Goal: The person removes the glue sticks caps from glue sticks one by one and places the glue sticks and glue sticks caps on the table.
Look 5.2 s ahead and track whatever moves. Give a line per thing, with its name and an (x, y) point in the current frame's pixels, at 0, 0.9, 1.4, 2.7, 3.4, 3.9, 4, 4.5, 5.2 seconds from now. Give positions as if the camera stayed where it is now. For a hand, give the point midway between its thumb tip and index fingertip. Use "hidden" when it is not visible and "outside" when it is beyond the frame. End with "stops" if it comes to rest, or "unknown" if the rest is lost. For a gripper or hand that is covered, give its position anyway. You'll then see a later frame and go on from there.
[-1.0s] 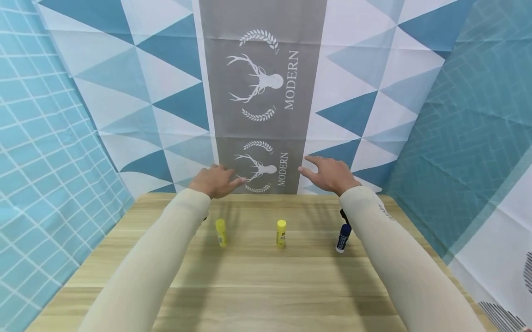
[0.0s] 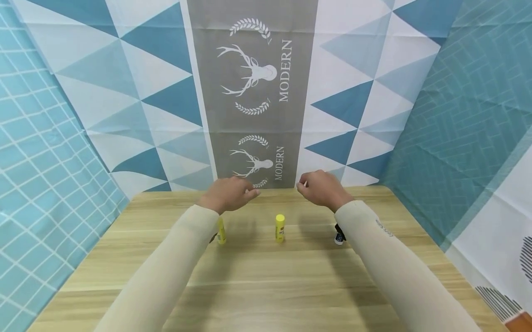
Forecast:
left hand: (251, 195) (272, 198) (280, 208) (298, 234) (306, 242) (317, 249) (320, 250) (330, 244) (338, 244)
right hand: (294, 187) (296, 214) (297, 225) (323, 244) (333, 247) (340, 248) (341, 247) (350, 251) (360, 256)

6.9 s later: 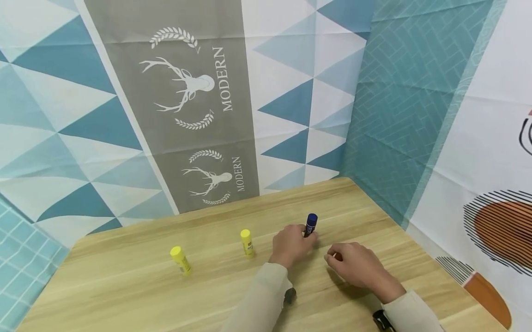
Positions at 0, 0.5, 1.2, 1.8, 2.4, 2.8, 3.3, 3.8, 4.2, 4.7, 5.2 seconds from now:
dark blue glue stick cap: (312, 219) (311, 215) (317, 217) (316, 217) (320, 224) (321, 226) (321, 226) (320, 225) (322, 227) (324, 228) (332, 217)
right hand: (324, 261) (317, 258) (319, 252) (313, 229) (314, 234) (316, 234) (316, 234) (317, 234) (315, 234) (319, 235) (326, 225)

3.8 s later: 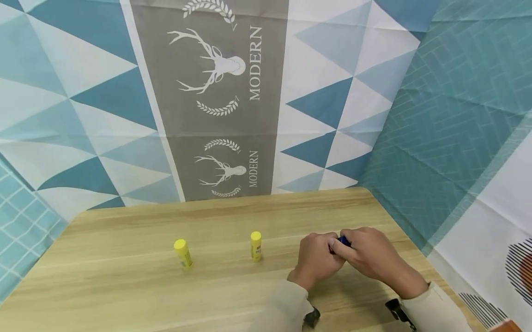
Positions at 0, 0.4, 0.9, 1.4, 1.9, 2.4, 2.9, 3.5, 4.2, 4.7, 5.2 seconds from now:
dark blue glue stick cap: (344, 241) (346, 243) (348, 245) (362, 235) (362, 238) (365, 239) (368, 242) (367, 252) (370, 266) (367, 274) (365, 280)
right hand: (340, 250) (338, 250) (342, 252) (354, 243) (355, 245) (359, 245) (361, 249) (361, 256) (361, 270) (359, 281) (357, 288)

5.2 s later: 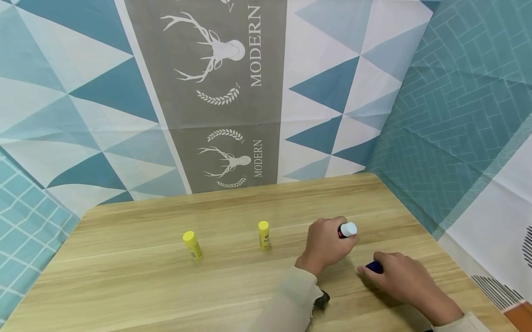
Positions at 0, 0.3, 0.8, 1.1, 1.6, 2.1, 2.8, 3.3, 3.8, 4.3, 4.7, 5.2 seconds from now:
dark blue glue stick: (345, 231) (345, 231) (344, 231) (340, 228) (336, 225) (337, 226) (338, 223) (340, 224) (342, 226) (342, 225) (348, 226) (343, 234)
left hand: (346, 239) (346, 239) (345, 239) (342, 236) (340, 233) (344, 232) (349, 227) (354, 225) (355, 228) (352, 226) (336, 207) (332, 211)
right hand: (367, 276) (368, 279) (367, 280) (368, 282) (368, 283) (368, 272) (348, 245) (342, 245) (338, 240) (343, 240) (343, 238) (338, 243)

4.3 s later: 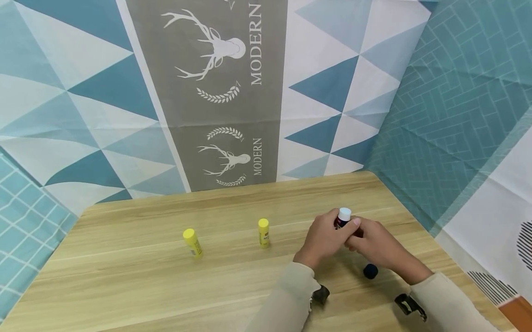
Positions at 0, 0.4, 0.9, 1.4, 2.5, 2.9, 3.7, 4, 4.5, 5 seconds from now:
left hand: (351, 224) (336, 205) (332, 208) (336, 214) (328, 214) (282, 217) (253, 216) (259, 219) (266, 228) (268, 235)
right hand: (342, 238) (342, 235) (337, 240) (333, 239) (353, 235) (345, 244) (333, 253) (329, 255) (324, 260) (320, 263)

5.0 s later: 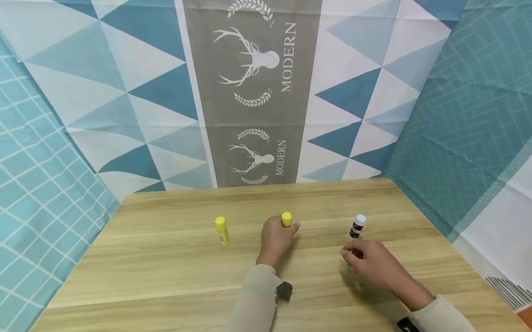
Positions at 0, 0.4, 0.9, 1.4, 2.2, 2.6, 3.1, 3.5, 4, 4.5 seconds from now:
yellow glue stick: (286, 220) (286, 218) (287, 214) (294, 219) (301, 226) (298, 225) stops
left hand: (290, 228) (290, 222) (288, 218) (295, 225) (293, 232) (292, 233) (299, 231) (297, 230) (302, 231) (303, 232)
right hand: (339, 254) (336, 254) (326, 252) (303, 231) (298, 234) (296, 233) (292, 235) (293, 231) (290, 234) (294, 236)

